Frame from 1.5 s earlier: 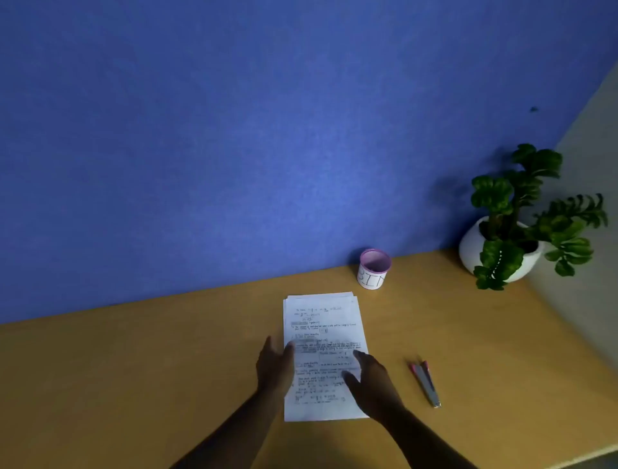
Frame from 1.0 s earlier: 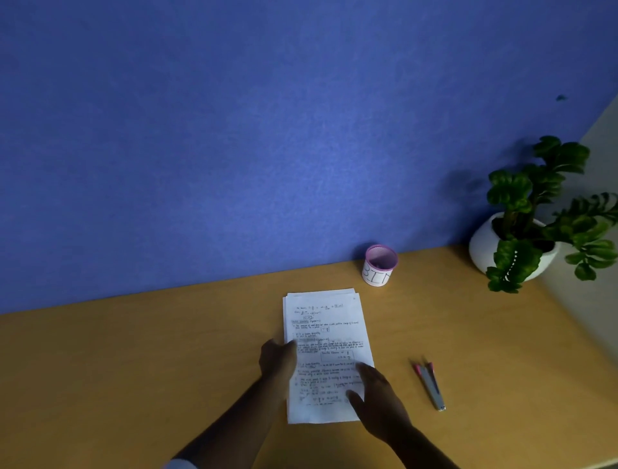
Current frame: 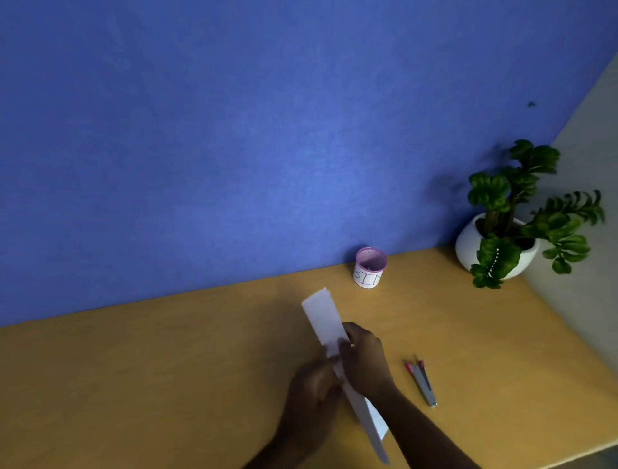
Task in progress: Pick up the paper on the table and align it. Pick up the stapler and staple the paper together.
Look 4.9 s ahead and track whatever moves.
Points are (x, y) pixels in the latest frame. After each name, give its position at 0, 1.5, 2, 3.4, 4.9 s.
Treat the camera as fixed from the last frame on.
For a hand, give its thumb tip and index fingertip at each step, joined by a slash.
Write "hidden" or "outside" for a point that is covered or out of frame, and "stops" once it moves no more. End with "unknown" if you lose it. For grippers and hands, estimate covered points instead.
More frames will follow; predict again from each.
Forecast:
stack of handwritten white paper: (342, 372) (329, 372) (332, 375) (323, 329) (350, 335)
small silver and pink stapler: (422, 382) (415, 370) (405, 331) (354, 363) (355, 351)
left hand: (336, 374)/(350, 355) (283, 321)/(284, 331) (299, 335)/(303, 331) (319, 334)/(335, 336) (322, 330)/(340, 335)
right hand: (345, 337)/(335, 335) (411, 364)/(422, 368) (394, 337)/(408, 315) (342, 363)/(343, 357) (348, 342)/(337, 356)

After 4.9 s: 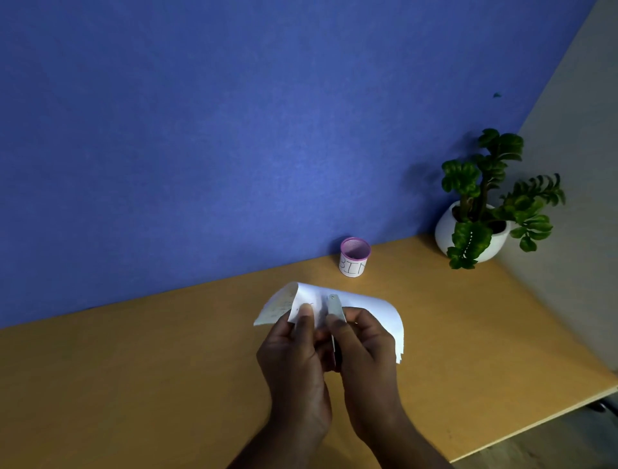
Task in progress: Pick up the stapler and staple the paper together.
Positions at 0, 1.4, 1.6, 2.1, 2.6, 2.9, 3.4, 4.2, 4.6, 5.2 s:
stack of handwritten white paper: (333, 311) (302, 317) (293, 297) (290, 291) (288, 296) (288, 297) (298, 297) (320, 336) (310, 317) (316, 334)
small silver and pink stapler: (336, 321) (327, 315) (321, 318) (324, 314) (327, 311) (326, 311) (329, 313) (348, 311) (333, 321) (328, 319)
left hand: (307, 310)/(324, 313) (290, 298)/(302, 298) (295, 301)/(311, 301) (299, 306)/(312, 297) (301, 309)/(320, 316) (303, 310)/(323, 319) (308, 312)/(322, 311) (302, 305)/(304, 342) (301, 307)/(311, 332) (310, 310)/(320, 316)
right hand: (331, 317)/(321, 330) (320, 314)/(321, 327) (304, 318)/(316, 331) (312, 315)/(315, 319) (317, 315)/(319, 303) (320, 314)/(324, 294) (322, 316)/(325, 292) (344, 313)/(334, 302) (333, 326)/(322, 311) (323, 332)/(318, 313)

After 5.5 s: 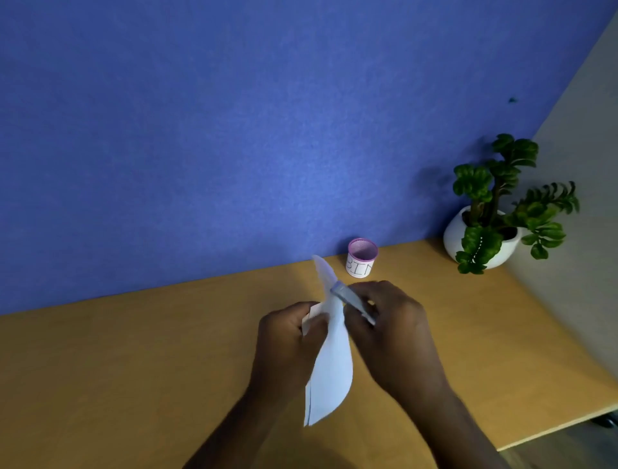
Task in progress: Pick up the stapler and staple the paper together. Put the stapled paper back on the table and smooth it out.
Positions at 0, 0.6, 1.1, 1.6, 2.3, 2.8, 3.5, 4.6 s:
stack of handwritten white paper: (331, 353) (329, 371) (312, 285) (349, 298) (321, 296) (326, 294) (329, 312) (318, 378)
small silver and pink stapler: (353, 303) (366, 309) (351, 311) (334, 332) (334, 332) (337, 331) (343, 332) (404, 344)
left hand: (326, 312)/(319, 341) (325, 306)/(331, 323) (322, 311)/(328, 302) (303, 311)/(314, 307) (309, 321)/(320, 325) (310, 320)/(322, 317) (302, 321)/(313, 316) (266, 324)/(269, 328)
right hand: (348, 308)/(339, 299) (351, 332)/(356, 305) (334, 312)/(349, 301) (322, 332)/(327, 329) (323, 333)/(327, 333) (326, 334)/(324, 326) (338, 332)/(337, 339) (403, 350)/(405, 350)

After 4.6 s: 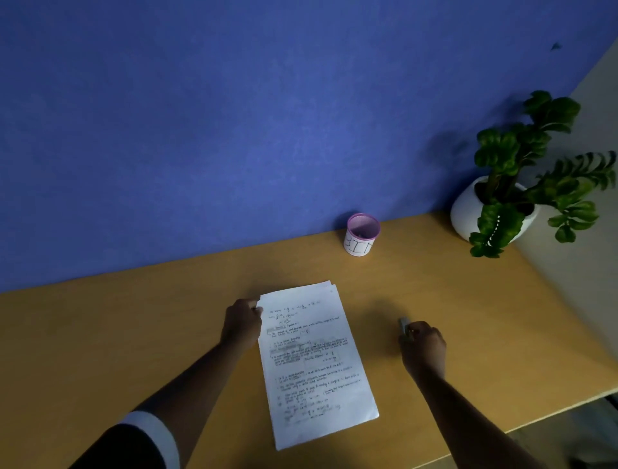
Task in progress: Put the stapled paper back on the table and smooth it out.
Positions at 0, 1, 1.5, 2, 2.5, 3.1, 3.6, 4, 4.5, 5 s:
left hand: (257, 309)/(261, 312) (279, 346)/(258, 298) (279, 351)/(269, 302) (279, 353)/(268, 300) (279, 354)/(271, 301) (280, 353)/(268, 301) (280, 351)/(265, 314) (280, 355)/(267, 313) (280, 350)/(268, 301) (282, 320)/(266, 306)
right hand: (404, 335)/(406, 336) (377, 326)/(389, 314) (281, 312)/(283, 312) (281, 305)/(281, 311) (283, 306)/(284, 314) (358, 228)/(353, 234) (367, 227)/(376, 218) (367, 215)/(375, 220) (314, 345)/(321, 314) (314, 391)/(322, 340)

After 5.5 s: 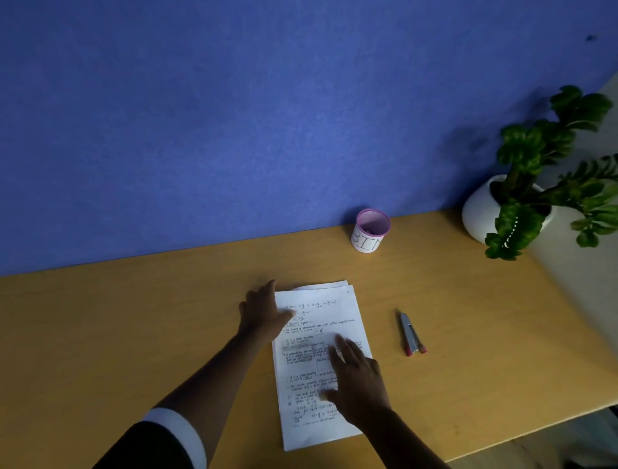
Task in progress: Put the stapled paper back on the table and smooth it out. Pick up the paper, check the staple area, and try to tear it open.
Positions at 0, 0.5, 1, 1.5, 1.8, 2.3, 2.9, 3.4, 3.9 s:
stack of handwritten white paper: (323, 361) (322, 360) (318, 299) (323, 302) (326, 304) (328, 326) (358, 342) (359, 349) (345, 323)
left hand: (295, 309)/(273, 280) (289, 343)/(293, 339) (272, 300)/(281, 294) (276, 312)/(290, 298) (273, 293)/(285, 295) (315, 292)/(327, 303) (330, 306)/(312, 238) (334, 299)/(341, 279) (327, 290)/(344, 296)
right hand: (319, 390)/(328, 339) (320, 381)/(337, 333) (373, 309)/(365, 308) (373, 317)/(367, 305) (380, 308)/(374, 317) (368, 269)/(369, 238) (357, 261)/(358, 267) (358, 266)/(366, 252) (362, 274)/(364, 274)

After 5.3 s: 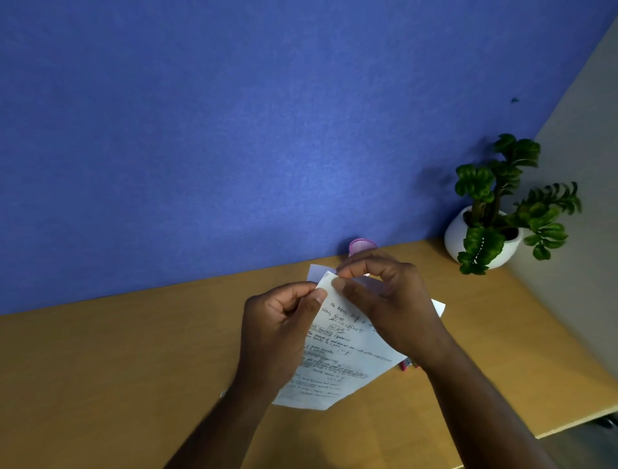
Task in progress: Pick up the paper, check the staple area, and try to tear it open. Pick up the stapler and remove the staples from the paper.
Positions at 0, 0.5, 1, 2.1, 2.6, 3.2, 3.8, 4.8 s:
stack of handwritten white paper: (340, 348) (338, 347) (327, 350) (330, 345) (328, 343) (315, 356) (308, 339) (329, 362)
small silver and pink stapler: (407, 364) (407, 364) (407, 364) (407, 364) (407, 364) (407, 364) (402, 339) (368, 291)
left hand: (315, 290)/(327, 294) (313, 292)/(325, 299) (311, 289)/(329, 284) (306, 288)/(320, 280) (305, 290)/(321, 292) (286, 302)/(297, 313) (280, 298)/(288, 315) (313, 312)/(326, 324)
right hand: (339, 278)/(337, 280) (340, 278)/(336, 284) (337, 283)/(332, 283) (334, 279)/(328, 279) (331, 286)/(319, 284) (417, 286)/(416, 283) (401, 346)/(405, 350) (361, 293)/(359, 277)

